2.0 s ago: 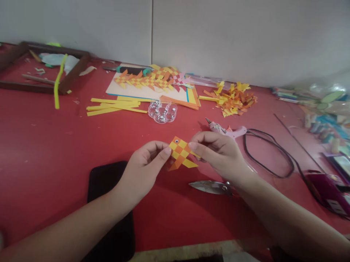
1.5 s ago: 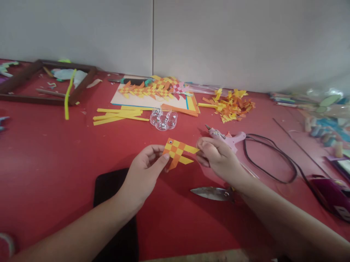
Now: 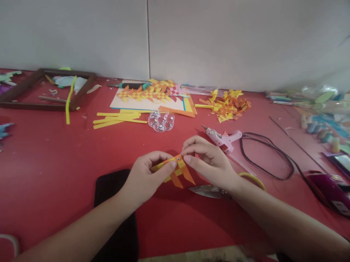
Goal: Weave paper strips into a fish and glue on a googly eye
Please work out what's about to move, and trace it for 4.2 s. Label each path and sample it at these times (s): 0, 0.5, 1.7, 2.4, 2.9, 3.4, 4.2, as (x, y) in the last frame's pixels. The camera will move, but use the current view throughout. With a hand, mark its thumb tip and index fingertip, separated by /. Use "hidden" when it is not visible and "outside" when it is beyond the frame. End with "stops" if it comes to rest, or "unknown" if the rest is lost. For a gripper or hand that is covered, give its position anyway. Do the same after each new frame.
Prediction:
woven yellow and orange paper fish: (177, 168) (178, 178) (178, 178) (179, 177) (179, 177) (178, 177) (177, 171)
left hand: (177, 161)/(175, 166) (181, 172)/(174, 177) (180, 171)/(175, 177) (180, 172)/(174, 176) (180, 173)/(174, 176) (179, 172)/(174, 176) (178, 166)/(175, 170)
right hand: (184, 157)/(180, 160) (183, 165)/(183, 169) (184, 165)/(183, 170) (184, 167)/(183, 169) (185, 166)/(183, 170) (186, 166)/(183, 170) (183, 163)/(184, 166)

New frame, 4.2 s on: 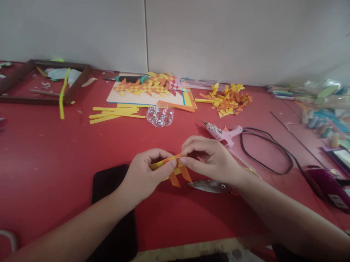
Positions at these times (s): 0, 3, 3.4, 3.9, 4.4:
woven yellow and orange paper fish: (176, 167) (173, 148) (130, 142) (107, 140) (106, 139)
clear plastic box of googly eyes: (160, 116) (160, 116) (160, 116) (163, 106) (182, 93)
pink glue gun: (223, 133) (246, 138) stops
large bunch of yellow paper strips: (114, 113) (114, 113) (114, 113) (114, 113) (123, 111)
left hand: (177, 161)/(174, 165) (166, 149)/(162, 142) (123, 138)/(127, 128) (101, 128)/(102, 124) (116, 116)/(120, 111)
right hand: (182, 158)/(183, 161) (253, 117)/(251, 113) (178, 123)/(174, 121) (168, 116)/(167, 108) (181, 105)/(183, 99)

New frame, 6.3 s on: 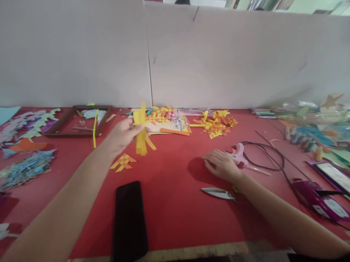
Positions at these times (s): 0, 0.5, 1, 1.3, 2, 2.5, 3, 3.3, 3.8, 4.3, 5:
large bunch of yellow paper strips: (142, 131) (168, 180) (165, 175) (164, 175) (163, 178) (162, 178) (164, 179) (163, 180) (139, 157) (150, 141) (161, 168)
small bunch of yellow paper strips: hidden hidden (180, 165) (176, 175) (176, 177) (177, 176) (176, 176) (176, 172) (176, 171) (191, 175) (191, 174)
left hand: (144, 126)/(145, 125) (178, 169)/(176, 168) (172, 165)/(172, 164) (173, 166)/(170, 162) (178, 175)/(168, 167) (175, 170)/(169, 165) (180, 177)/(176, 169) (178, 176)/(173, 170) (142, 136)/(143, 139) (161, 149)/(152, 148) (151, 169)/(152, 172)
right hand: (206, 159)/(202, 161) (168, 165)/(173, 165) (179, 160)/(182, 162) (173, 170)/(176, 170) (173, 173)/(172, 170) (174, 169)/(177, 168) (174, 173)/(175, 171) (173, 170)/(173, 170) (176, 162)/(178, 164) (184, 164)/(188, 164) (192, 143)/(190, 142)

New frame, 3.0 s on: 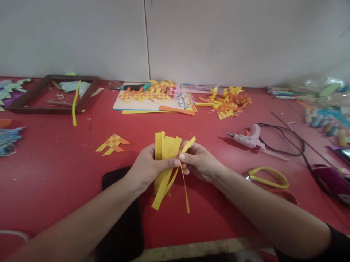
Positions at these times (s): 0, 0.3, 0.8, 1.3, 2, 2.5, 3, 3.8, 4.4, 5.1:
large bunch of yellow paper strips: (165, 164) (164, 165) (127, 133) (144, 113) (160, 151) (134, 118) (130, 120) stops
small bunch of yellow paper strips: (180, 160) (180, 156) (178, 154) (197, 160) stops
large bunch of orange paper strips: (177, 110) (177, 110) (177, 110) (177, 110) (177, 110) (171, 109) (170, 102) (173, 164) (175, 168) (172, 163)
left hand: (186, 162)/(180, 153) (184, 160)/(175, 153) (134, 108)/(135, 111) (160, 127)/(149, 127) (147, 152)/(148, 155) (139, 124)/(138, 118) (159, 120)/(157, 112) (180, 157)/(180, 160) (184, 163)/(184, 161) (184, 164)/(182, 157)
right hand: (178, 156)/(178, 154) (176, 153)/(175, 153) (181, 143)/(182, 146) (189, 147)/(193, 147) (199, 122)/(196, 121) (174, 118)/(175, 112) (179, 111)/(175, 109) (184, 153)/(189, 158) (180, 157)/(185, 164) (185, 153)/(192, 158)

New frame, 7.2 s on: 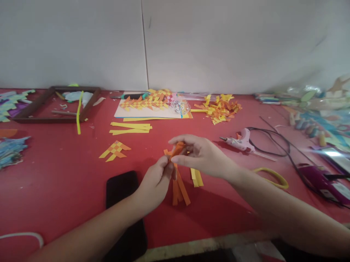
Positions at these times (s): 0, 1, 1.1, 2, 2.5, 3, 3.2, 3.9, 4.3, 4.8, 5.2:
single yellow paper strip: hidden hidden hidden hidden hidden (191, 158) (192, 158) (207, 181) (187, 167) (191, 163) (196, 156)
left hand: (173, 162)/(174, 175) (166, 150)/(168, 157) (167, 150)/(168, 157) (170, 153)/(170, 161) (180, 161)/(183, 163) (181, 162)/(182, 169) (180, 162)/(181, 169) (189, 172)/(190, 167) (187, 171)/(183, 165) (183, 170)/(182, 166) (174, 157)/(168, 152)
right hand: (173, 159)/(169, 150) (216, 155)/(208, 153) (219, 158)/(214, 159) (191, 141)/(192, 142) (198, 150)/(201, 149) (191, 150)/(187, 145) (190, 151)/(186, 147) (199, 153)/(202, 150) (199, 147)/(204, 146) (194, 157)/(196, 144) (199, 155)/(202, 154)

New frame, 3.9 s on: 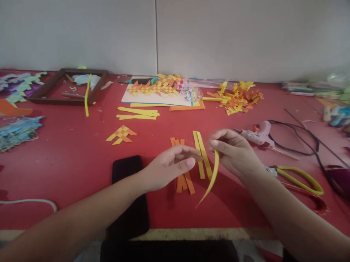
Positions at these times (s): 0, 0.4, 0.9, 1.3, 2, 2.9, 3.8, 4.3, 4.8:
single yellow paper strip: (215, 172) (194, 156) (198, 152) (205, 145) (194, 157) (189, 152) (191, 154) (191, 152) (191, 150)
left hand: (197, 161)/(198, 156) (194, 160)/(189, 154) (190, 159)/(189, 156) (180, 144)/(175, 139) (179, 144)/(175, 137) (183, 153)/(185, 143) (188, 154)/(185, 152) (186, 151)/(182, 151) (185, 150)/(178, 146)
right hand: (209, 142)/(212, 140) (209, 136)/(215, 136) (202, 146)/(205, 134) (208, 144)/(212, 144) (199, 160)/(195, 160) (198, 149)/(203, 154) (193, 153)/(199, 153) (197, 152)/(198, 150) (197, 149)/(201, 151)

